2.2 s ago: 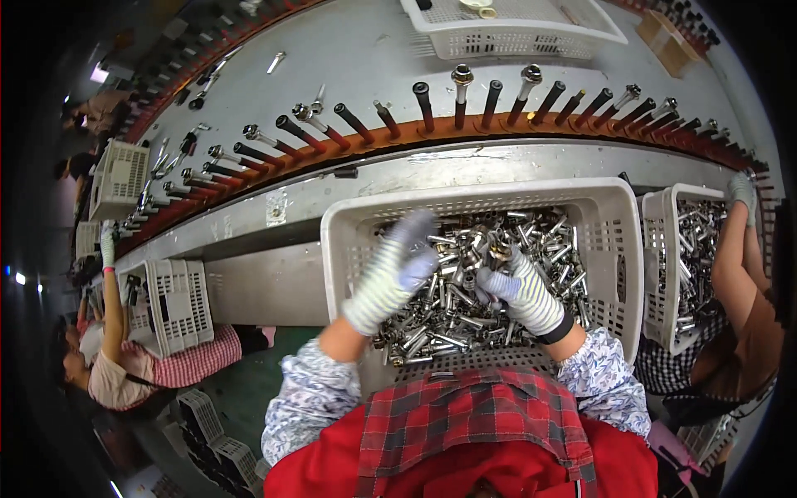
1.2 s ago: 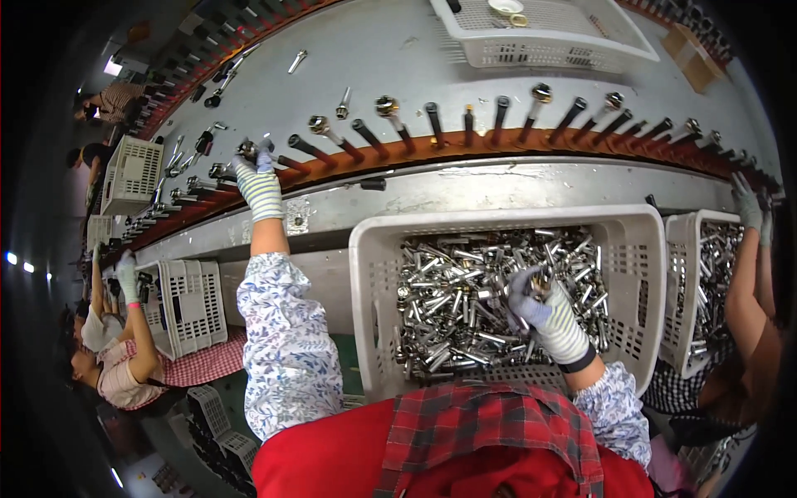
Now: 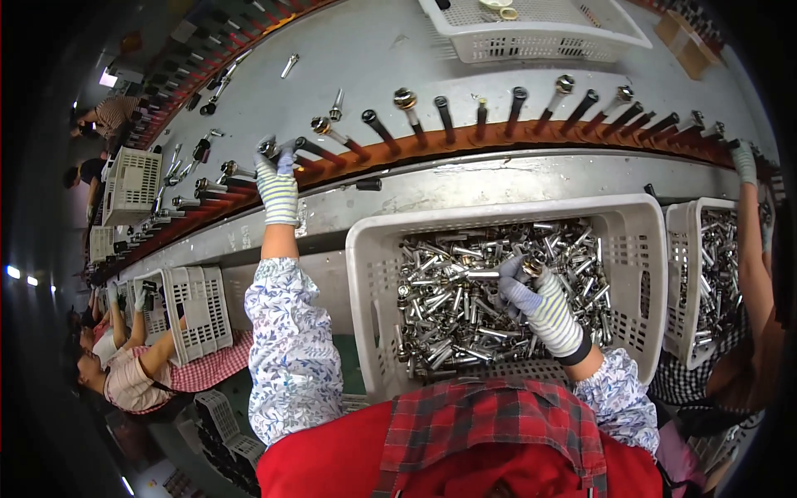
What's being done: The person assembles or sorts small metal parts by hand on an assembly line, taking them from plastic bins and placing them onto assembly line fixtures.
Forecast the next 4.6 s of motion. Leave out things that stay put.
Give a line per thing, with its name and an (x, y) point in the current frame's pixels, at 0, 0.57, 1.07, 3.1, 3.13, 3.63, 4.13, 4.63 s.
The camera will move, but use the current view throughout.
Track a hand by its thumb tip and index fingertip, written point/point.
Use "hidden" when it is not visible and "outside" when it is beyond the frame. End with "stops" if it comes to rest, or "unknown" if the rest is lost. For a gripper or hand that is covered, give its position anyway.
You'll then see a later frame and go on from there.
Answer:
brass-tinted flanged metal tube: (532, 268) (559, 297) (540, 81) hidden hidden hidden hidden hidden
chrome flanged metal tube: hidden (489, 254) (300, 137) hidden hidden hidden hidden hidden
chrome flanged metal tube: hidden hidden hidden (350, 111) (343, 115) (299, 137) hidden hidden
left hand: (292, 149)/(273, 137) (464, 254)/(472, 240) (320, 139)/(319, 132) (393, 121)/(390, 109) (384, 124)/(377, 109) (511, 321)/(507, 298) (487, 285)/(482, 255) (567, 119)/(564, 106)
right hand: (507, 281)/(506, 273) (529, 292)/(523, 269) (519, 100)/(525, 97) (638, 120)/(639, 113) (633, 125)/(636, 116) (515, 313)/(509, 266) (526, 310)/(521, 277) (543, 325)/(538, 306)

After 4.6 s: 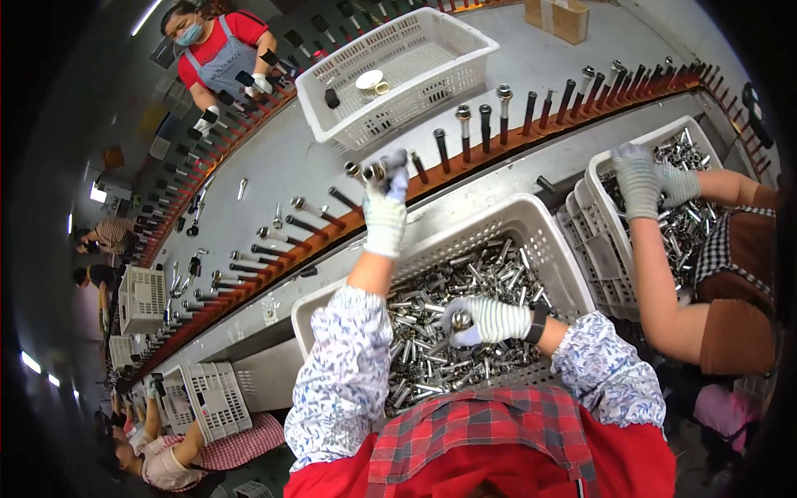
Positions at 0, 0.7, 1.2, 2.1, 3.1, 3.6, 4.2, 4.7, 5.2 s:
chrome flanged metal tube: hidden (517, 228) (389, 165) (314, 201) hidden hidden hidden hidden hidden
chrome flanged metal tube: hidden hidden hidden hidden (326, 186) (291, 214) hidden hidden hidden
chrome flanged metal tube: hidden hidden hidden hidden hidden (481, 275) (332, 167) (313, 210) hidden
bunch of chrome metal tubes: (461, 321) (505, 278) (501, 279) (506, 289) (509, 284) (504, 329) (507, 306) (502, 310) hidden
left hand: (405, 169)/(400, 160) (431, 268)/(427, 240) (397, 169)/(396, 152) (415, 258)/(403, 222) (343, 190)/(338, 186) (479, 301)/(479, 274) (345, 177)/(344, 170) (477, 295)/(476, 278) (391, 159)/(393, 151)
right hand: (454, 344)/(447, 329) (477, 254)/(473, 249) (489, 251)/(464, 261) (491, 255)/(469, 269) (484, 260)/(462, 270) (466, 315)/(463, 300) (472, 272)/(459, 272) (477, 256)/(472, 239) (471, 308)/(455, 346)

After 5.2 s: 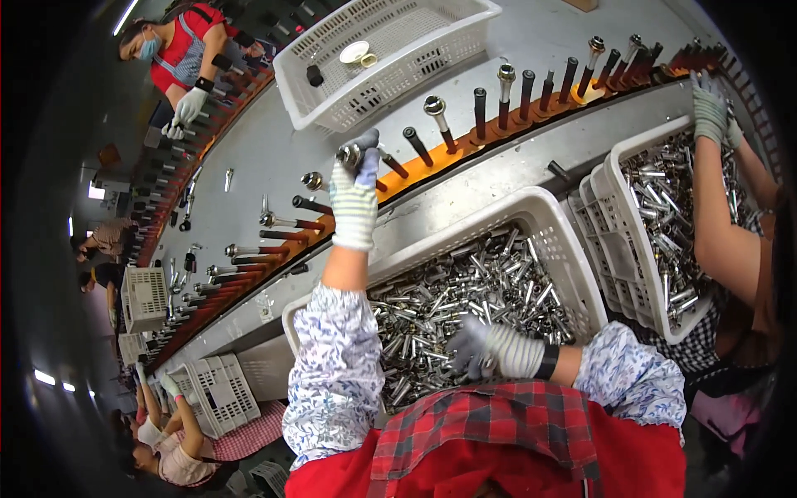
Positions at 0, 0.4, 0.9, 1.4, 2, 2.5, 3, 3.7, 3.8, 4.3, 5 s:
chrome flanged metal tube: (350, 156) (301, 190) (259, 234) hidden hidden hidden hidden hidden hidden hidden hidden
brass-tinted flanged metal tube: hidden (461, 362) (455, 342) (340, 159) (304, 187) hidden hidden hidden hidden hidden hidden
chrome flanged metal tube: hidden hidden hidden hidden (333, 255) (348, 145) (301, 198) hidden hidden hidden hidden
chrome flanged metal tube: hidden hidden hidden hidden hidden hidden (477, 248) (581, 237) (570, 237) (591, 154) (480, 90)
chrome flanged metal tube: hidden hidden hidden hidden hidden hidden hidden (415, 198) (373, 133) (330, 151) (266, 223)
chrome flanged metal tube: hidden hidden hidden hidden hidden hidden hidden (395, 217) (362, 157) (322, 171) (283, 336)
left hand: (373, 149)/(375, 140) (324, 192)/(318, 188) (413, 320)/(412, 300) (434, 317)/(424, 302) (377, 239)/(372, 219) (370, 146)/(373, 139) (385, 279)/(378, 252) (429, 214)/(420, 184) (398, 145)/(390, 125) (351, 155)/(348, 140) (294, 315)/(292, 293)
right hand: (469, 318)/(453, 353) (472, 381)/(451, 359) (478, 330)/(475, 332) (350, 164)/(360, 161) (475, 368)/(445, 333) (460, 328)/(454, 323) (464, 285)/(463, 282) (545, 242)/(518, 234) (537, 250)/(510, 245) (551, 165)/(527, 155) (450, 192)/(443, 157)

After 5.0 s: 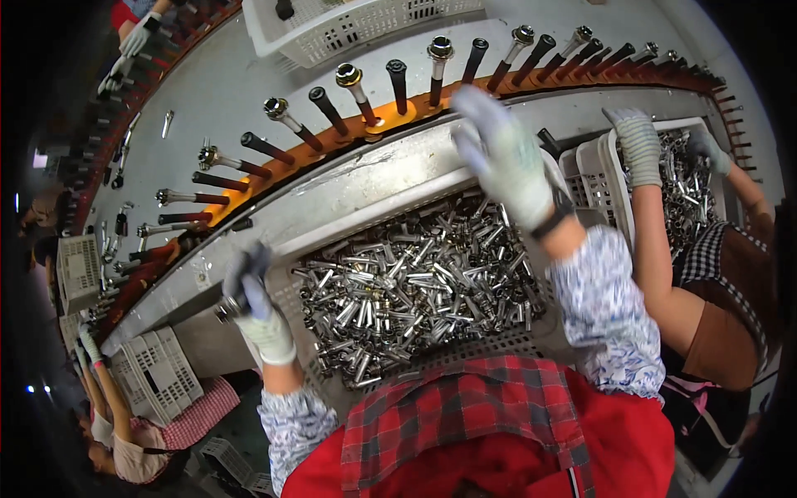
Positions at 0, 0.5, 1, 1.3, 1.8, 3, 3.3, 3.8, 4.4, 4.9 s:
chrome flanged metal tube: (232, 308) (334, 315) (305, 282) (365, 183) (313, 64) hidden hidden hidden hidden hidden
bunch of chrome metal tubes: hidden hidden hidden (446, 303) (512, 258) (529, 242) (529, 236) (520, 241) (521, 239) (511, 242)
chrome flanged metal tube: hidden hidden hidden hidden hidden (295, 89) (257, 105) (220, 158) hidden hidden
chrome flanged metal tube: hidden hidden hidden hidden hidden (312, 116) (272, 125) (238, 195) (299, 73) (253, 137)
left hand: (245, 280)/(242, 250) (349, 306)/(346, 285) (330, 292)/(327, 260) (406, 196)/(413, 168) (350, 70)/(354, 59) (355, 103)/(356, 83) (294, 98)/(293, 90) (237, 175)/(245, 165) (336, 68)/(345, 61) (456, 255)/(477, 227)
right hand: (454, 144)/(454, 102) (507, 311)/(473, 268) (498, 300)/(479, 277) (459, 310)/(456, 294) (514, 242)/(518, 231) (534, 215)/(524, 220) (527, 216)/(527, 226) (522, 219)/(520, 224) (515, 219)/(518, 225) (516, 205)/(495, 205)

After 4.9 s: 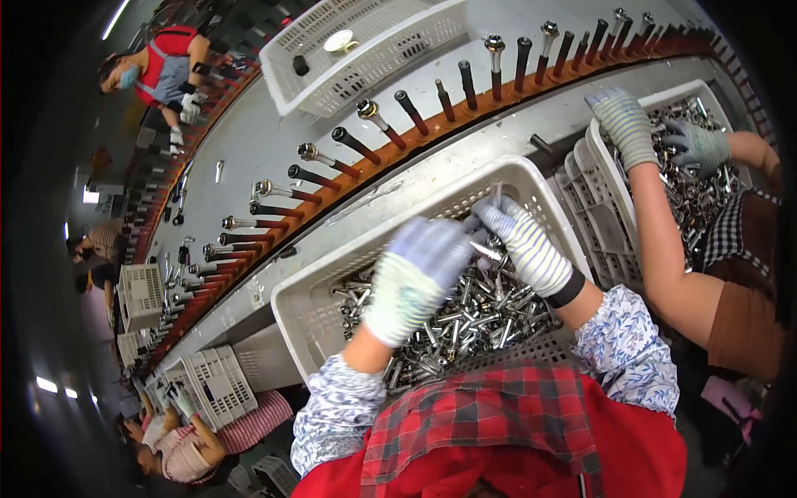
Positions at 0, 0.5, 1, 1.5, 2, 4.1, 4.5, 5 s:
bunch of chrome metal tubes: (491, 243) (502, 219) (512, 209) hidden hidden hidden hidden hidden
chrome flanged metal tube: hidden (333, 127) (305, 161) hidden hidden hidden hidden hidden
chrome flanged metal tube: hidden hidden hidden (465, 262) (327, 145) hidden hidden hidden
chrome flanged metal tube: hidden hidden hidden hidden hidden (319, 135) (321, 141) (269, 189)
bunch of chrome metal tubes: hidden hidden hidden hidden hidden (448, 297) (471, 243) (465, 265)
left hand: (442, 260)/(453, 233) (361, 132)/(357, 119) (365, 196)/(336, 177) (484, 260)/(484, 238) (346, 148)/(346, 141) (365, 140)/(363, 125) (344, 151)/(346, 140) (432, 256)/(439, 240)
right hand: (485, 208)/(474, 212) (497, 203)/(481, 207) (511, 187)/(491, 195) (497, 217)/(486, 199) (545, 63)/(519, 60) (448, 330)/(440, 318) (480, 257)/(449, 260) (457, 276)/(439, 281)

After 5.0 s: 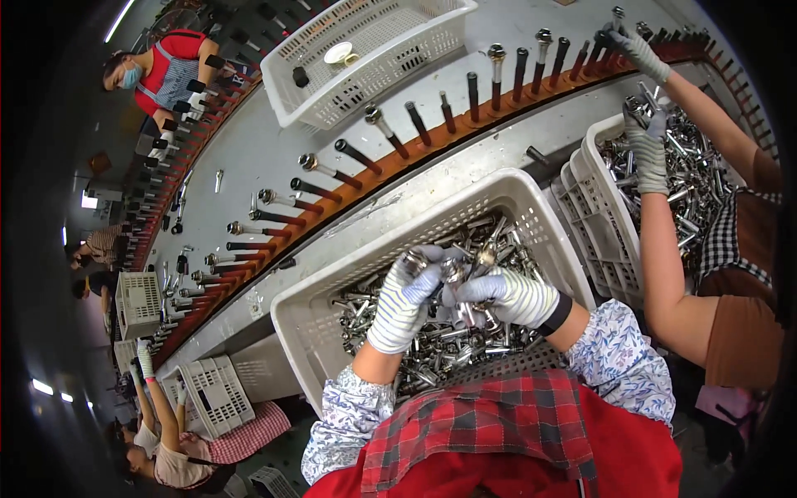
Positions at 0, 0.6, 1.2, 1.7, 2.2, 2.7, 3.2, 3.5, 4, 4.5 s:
bunch of chrome metal tubes: (467, 276) (497, 230) (479, 258) (511, 221) (502, 217) (490, 222) (496, 262) hidden hidden hidden
chrome flanged metal tube: (413, 263) (350, 132) (287, 188) hidden hidden hidden hidden hidden hidden hidden
chrome flanged metal tube: hidden hidden (447, 269) (355, 114) (297, 165) (269, 203) hidden hidden hidden hidden
chrome flanged metal tube: hidden hidden hidden hidden hidden hidden (466, 260) (291, 161) (264, 213) hidden
chrome flanged metal tube: hidden hidden hidden hidden hidden hidden hidden (283, 183) (255, 249) (343, 142)
left hand: (435, 268)/(441, 252) (368, 136)/(364, 131) (428, 262)/(445, 243) (385, 118)/(382, 105) (325, 163)/(328, 154) (316, 224)/(299, 206) (490, 276)/(488, 230) (310, 164)/(282, 150) (261, 236)/(250, 231) (360, 137)/(347, 125)
right hand: (459, 288)/(441, 292) (493, 227)/(467, 245) (471, 258)/(456, 271) (504, 217)/(491, 227) (497, 216)/(481, 228) (477, 226)/(464, 238) (474, 288)/(467, 272) (463, 278)/(465, 270) (458, 265)/(453, 271) (469, 245)/(463, 256)

